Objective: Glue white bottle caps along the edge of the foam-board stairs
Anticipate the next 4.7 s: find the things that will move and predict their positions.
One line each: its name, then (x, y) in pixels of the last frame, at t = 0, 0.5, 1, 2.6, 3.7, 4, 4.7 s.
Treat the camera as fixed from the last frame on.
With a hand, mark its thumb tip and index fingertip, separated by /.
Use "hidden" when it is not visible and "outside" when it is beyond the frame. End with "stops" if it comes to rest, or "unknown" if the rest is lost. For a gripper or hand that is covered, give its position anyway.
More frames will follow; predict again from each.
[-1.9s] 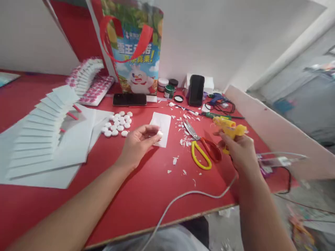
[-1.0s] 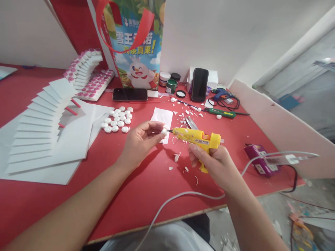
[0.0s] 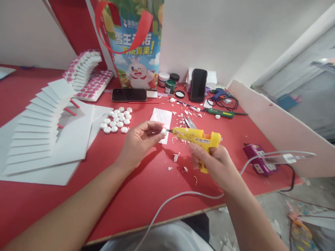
yellow hot glue gun: (202, 140) (202, 140) (202, 140) hidden (230, 129) stops
left hand: (167, 134)/(163, 127) (167, 134)/(163, 127) (167, 134)/(163, 126) (167, 136)/(165, 131) (162, 131)/(155, 122) stops

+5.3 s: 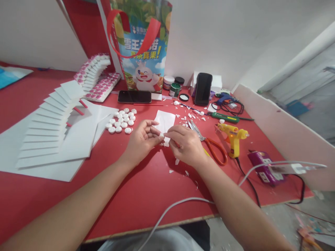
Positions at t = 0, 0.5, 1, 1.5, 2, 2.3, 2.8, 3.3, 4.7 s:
white bottle cap: (162, 135) (164, 133) (162, 131) (161, 132) (159, 132) (161, 132) (165, 135) (163, 131) (170, 146)
left hand: (166, 136)/(157, 125) (166, 134)/(159, 119) (165, 133)/(157, 118) (165, 134)/(156, 120) (163, 134)/(157, 119) (164, 135)/(161, 120) (167, 138)/(163, 121) (164, 134)/(160, 119) (171, 147)/(178, 140)
right hand: (172, 138)/(162, 140) (172, 127)/(178, 131) (175, 127)/(170, 125) (173, 131)/(165, 131) (171, 130)/(173, 124) (172, 126)/(175, 132) (165, 129)/(173, 140) (162, 138)/(169, 143) (172, 126)/(179, 139)

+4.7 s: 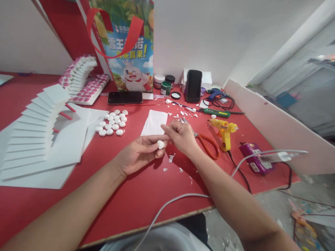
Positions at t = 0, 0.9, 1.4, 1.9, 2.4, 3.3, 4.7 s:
white bottle cap: (161, 144) (153, 130) (154, 131) (155, 130) (155, 132) (157, 129) (155, 132)
left hand: (162, 145)/(169, 138) (156, 129)/(155, 131) (158, 130)/(155, 131) (159, 133)/(157, 130) (157, 128)/(155, 132) (160, 131)/(156, 130) (158, 130)/(157, 134)
right hand: (163, 124)/(171, 137) (157, 132)/(158, 134) (157, 134)/(155, 136) (156, 134)/(154, 134) (155, 131)/(157, 134) (156, 131)/(156, 131) (155, 137)/(154, 133)

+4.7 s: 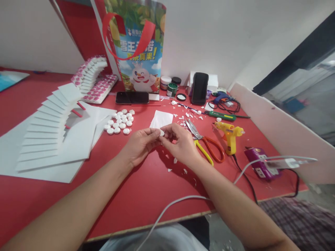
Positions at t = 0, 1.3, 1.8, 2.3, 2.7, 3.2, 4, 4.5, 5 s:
white bottle cap: (162, 132) (132, 138) (125, 137) (119, 135) stops
small white paper sheet: (162, 121) (162, 121) (162, 121) (149, 131) (155, 125) (168, 131) (132, 114) (136, 118) (139, 122)
right hand: (161, 137)/(160, 134) (135, 138)/(136, 141) (120, 135)/(116, 141) (155, 120)/(151, 123) (164, 138)/(163, 140) (183, 117)/(183, 120) (147, 163)/(157, 135) (132, 140)/(141, 122) (169, 241)/(143, 206)

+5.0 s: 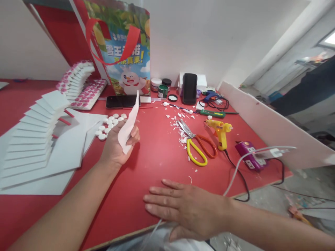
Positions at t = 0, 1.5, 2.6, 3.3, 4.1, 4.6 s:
small white paper sheet: (129, 126) (163, 139) (165, 147) (167, 150) (169, 147) (170, 151)
left hand: (135, 122)/(138, 123) (148, 129)/(149, 128) (154, 132)/(153, 134) (149, 136)/(151, 137) (151, 132)/(154, 132) (157, 138)/(151, 141)
right hand: (168, 239)/(140, 208) (164, 128)/(161, 123) (157, 130)/(161, 134) (169, 131)/(164, 130) (149, 140)/(160, 142) (151, 139)/(158, 141)

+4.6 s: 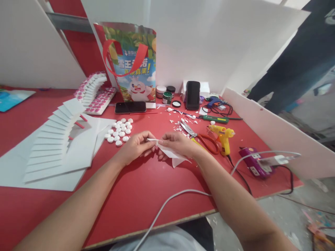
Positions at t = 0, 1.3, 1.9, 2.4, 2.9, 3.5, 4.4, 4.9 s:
small white paper sheet: (172, 153) (176, 155) (181, 154) (164, 141) (164, 143) (160, 141) (173, 153) (168, 154)
left hand: (160, 142)/(154, 145) (162, 144)/(156, 145) (158, 144)/(159, 147) (161, 138)/(158, 141) (159, 140)/(155, 150) (155, 134)/(157, 150) (157, 141)/(153, 148) (155, 138)/(156, 143)
right hand: (154, 142)/(161, 145) (153, 146)/(162, 149) (158, 146)/(167, 146) (161, 142)/(162, 144) (160, 144)/(162, 146) (159, 144)/(160, 146) (160, 140)/(163, 145) (159, 138)/(164, 146)

